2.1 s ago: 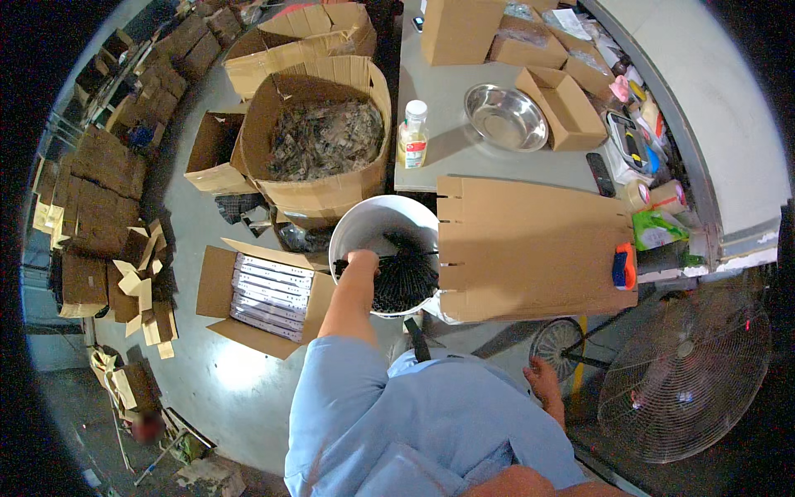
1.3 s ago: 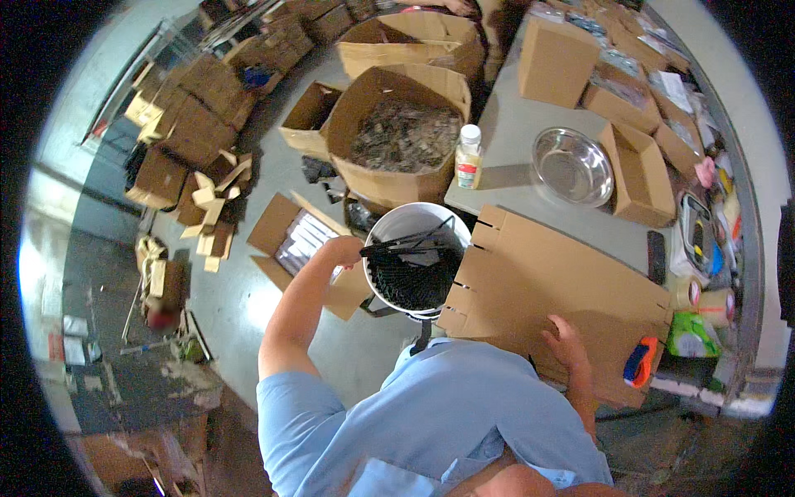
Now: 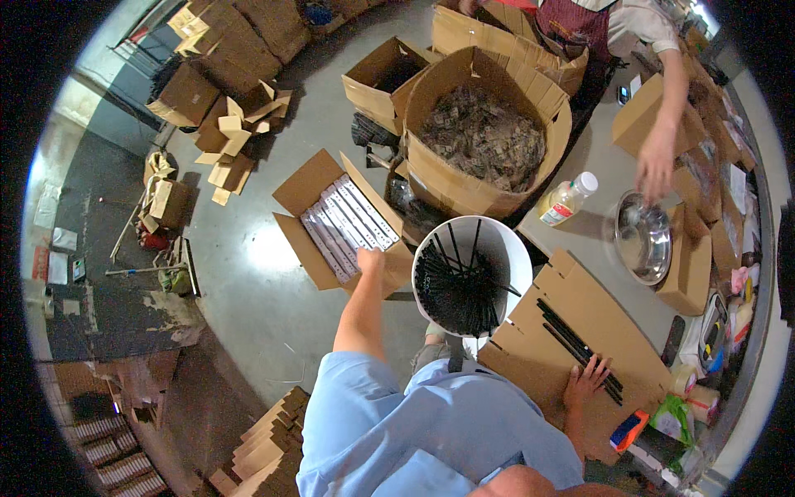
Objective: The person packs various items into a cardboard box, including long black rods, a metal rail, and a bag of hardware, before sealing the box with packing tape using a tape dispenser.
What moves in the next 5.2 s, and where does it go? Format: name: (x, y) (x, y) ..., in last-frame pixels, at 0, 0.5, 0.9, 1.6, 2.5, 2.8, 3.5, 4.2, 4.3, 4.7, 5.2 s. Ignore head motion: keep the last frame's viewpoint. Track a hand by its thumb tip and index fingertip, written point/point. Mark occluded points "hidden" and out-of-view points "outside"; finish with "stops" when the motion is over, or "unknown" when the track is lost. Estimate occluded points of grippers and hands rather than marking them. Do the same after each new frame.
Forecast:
bunch of long black rods: (579, 350) (576, 356) (580, 345) (588, 342) (590, 352) (597, 358) stops
white metal slide rail: hidden (346, 233) (357, 222) (587, 328) (591, 342) (592, 346) stops
orange and blue tape dispenser: (629, 430) (629, 430) (629, 430) (630, 431) (664, 329) stops
clear bag of dark plastic parts: hidden hidden hidden hidden (598, 36) (598, 36) (598, 36) (633, 253) (674, 342) (656, 402) (643, 411)
clear bag of black parts: hidden hidden hidden hidden hidden hidden hidden hidden hidden (628, 236) (616, 357)
left hand: (375, 248)/(369, 248) (364, 242)/(365, 245) (373, 248)/(372, 256) (539, 309)/(554, 295) (541, 321)/(561, 309) (543, 326)/(563, 313) (591, 240)/(602, 216) (601, 249)/(603, 245) (614, 335)/(620, 332) (628, 252)/(639, 228) (620, 369)/(633, 353)
right hand: (577, 367)/(596, 355) (575, 370)/(595, 360) (583, 360)/(606, 353) (614, 400)/(636, 396) (615, 380)/(622, 376) (635, 358)/(647, 353) (671, 281)/(673, 280) (624, 391)/(628, 390) (630, 381)/(636, 371) (630, 408)/(638, 401) (639, 371)/(641, 359)

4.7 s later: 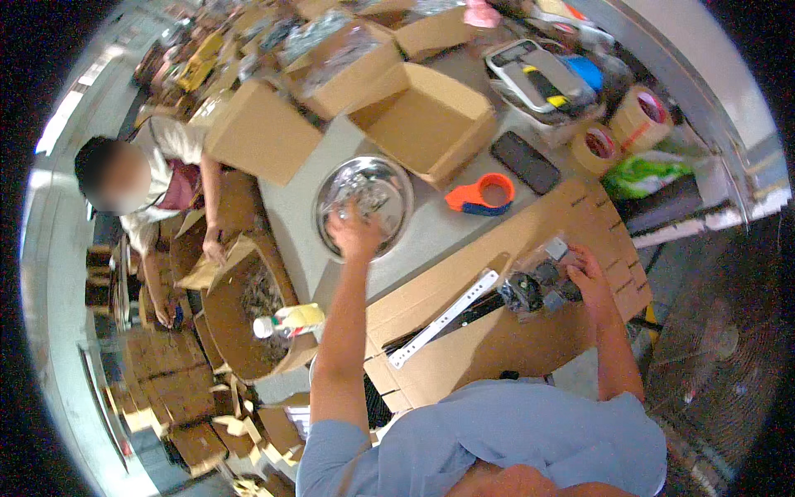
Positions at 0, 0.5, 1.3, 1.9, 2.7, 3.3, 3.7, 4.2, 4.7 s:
long fold-up cardboard box: (494, 311) (494, 311) (494, 311) (494, 311) (494, 311) (494, 311) (494, 311) (481, 290) (481, 281)
clear bag of black parts: (360, 211) (482, 285) (546, 278) (546, 278) (546, 278) (546, 278) (546, 278) hidden hidden
small bag of metal fittings: (373, 201) (373, 201) (373, 201) (374, 203) (471, 348) (478, 356) (489, 344) (513, 322) (490, 307)
bent black metal keys: hidden hidden (343, 176) (330, 188) (449, 256) (512, 284) hidden hidden hidden
left hand: (376, 218)/(351, 198) (478, 311)/(470, 281) (360, 220)/(339, 197) (342, 199)/(336, 201) (437, 287)/(439, 271) (512, 305)/(511, 278) (491, 378)/(477, 342) (497, 362)/(516, 334) (484, 345)/(487, 319)
right hand: (571, 269)/(571, 247) (494, 286)/(493, 259) (569, 244)/(580, 223) (401, 238)/(395, 223) (494, 359)/(483, 350) (492, 354)/(479, 338) (500, 354)/(488, 345) (460, 257)/(455, 228) (472, 271)/(459, 232)

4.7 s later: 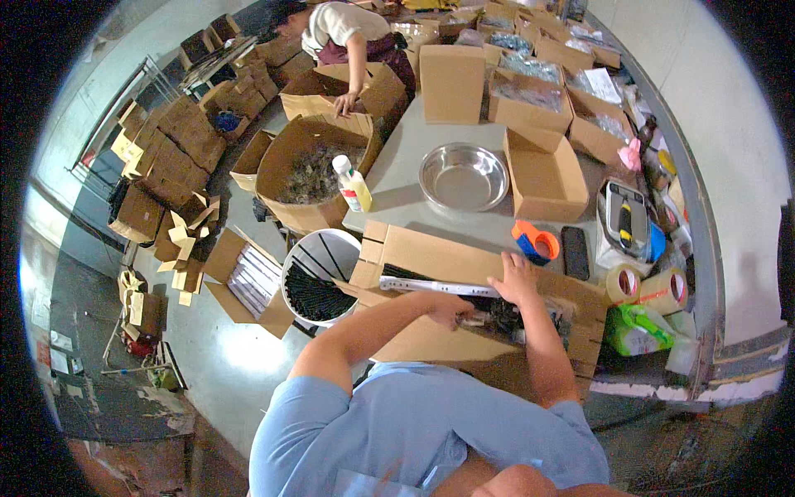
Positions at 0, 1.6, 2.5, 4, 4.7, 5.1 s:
long fold-up cardboard box: (478, 304) (487, 313) (467, 311) (469, 299) (451, 298) (454, 307)
stainless steel bowl: (463, 179) (460, 175) (461, 176) (461, 176) (455, 201) (421, 267)
small bag of metal fittings: (472, 319) (512, 354) (489, 343) (493, 334) hidden hidden
bent black metal keys: hidden (460, 186) (488, 222) hidden hidden hidden
clear bags of silver hardware: hidden hidden hidden (458, 175) (452, 201) (415, 284)
left hand: (451, 331)/(467, 320) (488, 365)/(499, 355) (463, 358)/(477, 345) (463, 342)/(483, 330) (464, 345)/(475, 336) (461, 344)/(471, 337)
right hand: (491, 279)/(506, 251) (481, 215)/(488, 202) (495, 219)/(496, 216) (490, 254)/(493, 251) (491, 240)/(491, 230) (482, 300)/(482, 287)

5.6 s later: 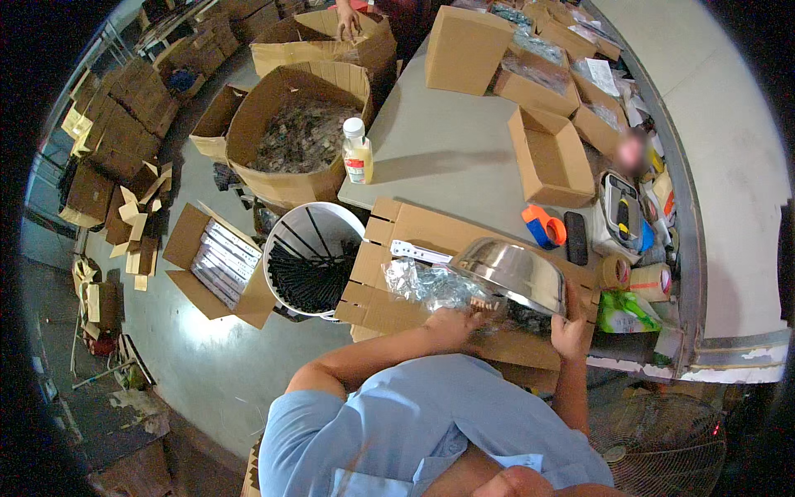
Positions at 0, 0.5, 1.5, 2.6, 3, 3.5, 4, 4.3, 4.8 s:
long fold-up cardboard box: (470, 288) (470, 282) (477, 290) (481, 293) (486, 296) (497, 299) (495, 301) (488, 299) (487, 302)
orange and blue tape dispenser: (544, 226) (544, 226) (544, 226) (544, 226) (544, 226) (544, 226) (544, 226) (548, 224) (575, 304)
stainless steel bowl: (509, 276) (485, 159) (481, 147) stops
clear bags of silver hardware: (432, 286) (441, 281) (450, 283) hidden hidden hidden hidden hidden hidden
nearly empty tape roll: (555, 231) (555, 231) (555, 231) (555, 231) (555, 231) (555, 231) (555, 231) (563, 262) (574, 317)
left hand: (470, 336)/(478, 319) (472, 299)/(487, 290) (405, 343)/(442, 305) (457, 287)/(465, 255) (455, 307)/(475, 267) (479, 317)/(503, 277) (510, 332)/(529, 305) (527, 336)/(543, 317) (529, 337)/(542, 316)
right hand: (563, 311)/(567, 280) (513, 187)/(512, 187) (498, 264)/(511, 239) (486, 301)/(500, 272) (478, 320)/(491, 290) (536, 338)/(552, 287) (530, 315)/(540, 282) (536, 245)/(540, 233) (568, 295)/(568, 294)

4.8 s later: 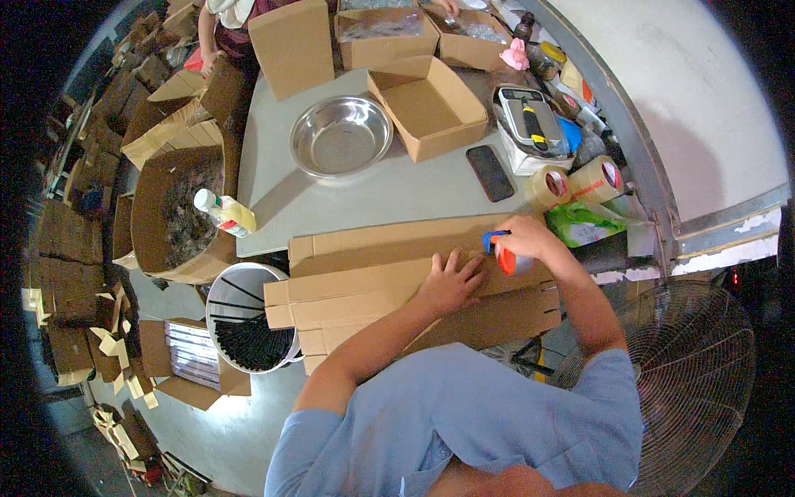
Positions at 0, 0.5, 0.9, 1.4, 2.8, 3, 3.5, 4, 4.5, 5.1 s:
long fold-up cardboard box: (416, 286) (421, 281) (423, 284) (422, 282) (418, 281) (407, 281) (392, 283) stops
orange and blue tape dispenser: (504, 251) (515, 356) (536, 234) (513, 240) (525, 322) (472, 321) (368, 267) (354, 351) (358, 358) (364, 353)
nearly empty tape roll: (515, 261) (513, 367) (533, 242) (521, 238) (533, 334) (486, 330) (387, 264) (369, 363) (367, 369) (373, 365)
left hand: (476, 301)/(482, 273) (477, 302)/(484, 276) (475, 304)/(482, 278) (478, 304)/(484, 281) (469, 300)/(481, 262) (381, 309)/(392, 274) (359, 308)/(364, 279) (361, 311)/(365, 282) (357, 311)/(362, 284) (358, 311)/(369, 292)
right hand: (497, 242)/(499, 238) (516, 342)/(516, 316) (539, 221)/(535, 209) (501, 224)/(508, 228) (552, 319)/(533, 314) (507, 306)/(485, 299) (359, 244)/(373, 247) (366, 353)/(375, 326) (367, 375)/(375, 342) (373, 367)/(380, 337)

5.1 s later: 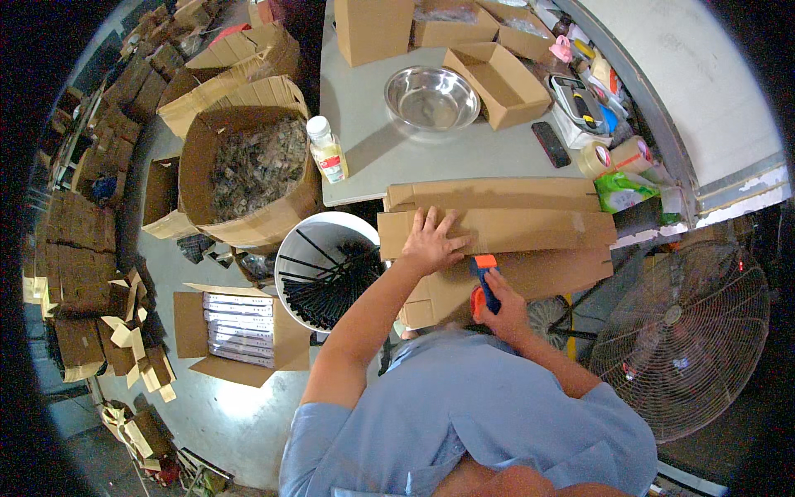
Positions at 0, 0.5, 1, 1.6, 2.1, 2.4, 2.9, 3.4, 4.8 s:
long fold-up cardboard box: (497, 231) (497, 226) (472, 221) stops
orange and blue tape dispenser: (486, 286) (521, 267) (526, 255) (491, 221) (443, 241) (443, 233) (521, 236) (547, 217) (536, 216)
nearly empty tape roll: (482, 304) (528, 280) (521, 274) (423, 317) (211, 481) hidden hidden hidden hidden
full roll of clear packing tape: (595, 159) (595, 159) (595, 159) (595, 159) (595, 159) (595, 159) (595, 159) (595, 159) (442, 249)
left hand: (461, 255)/(471, 236) (479, 252)/(473, 228) (493, 269)/(501, 255) (408, 329)/(409, 314) outside (200, 408)/(197, 401) (411, 260)/(401, 253) (704, 329)/(718, 305) (472, 306)/(452, 289)
right hand: (483, 306)/(489, 276) (543, 263)/(525, 244) (547, 286)/(548, 227) (508, 239)/(504, 193) (463, 243)/(446, 209) (462, 242)/(448, 204) (528, 245)/(520, 223) (551, 247)/(549, 229) (545, 228)/(535, 217)

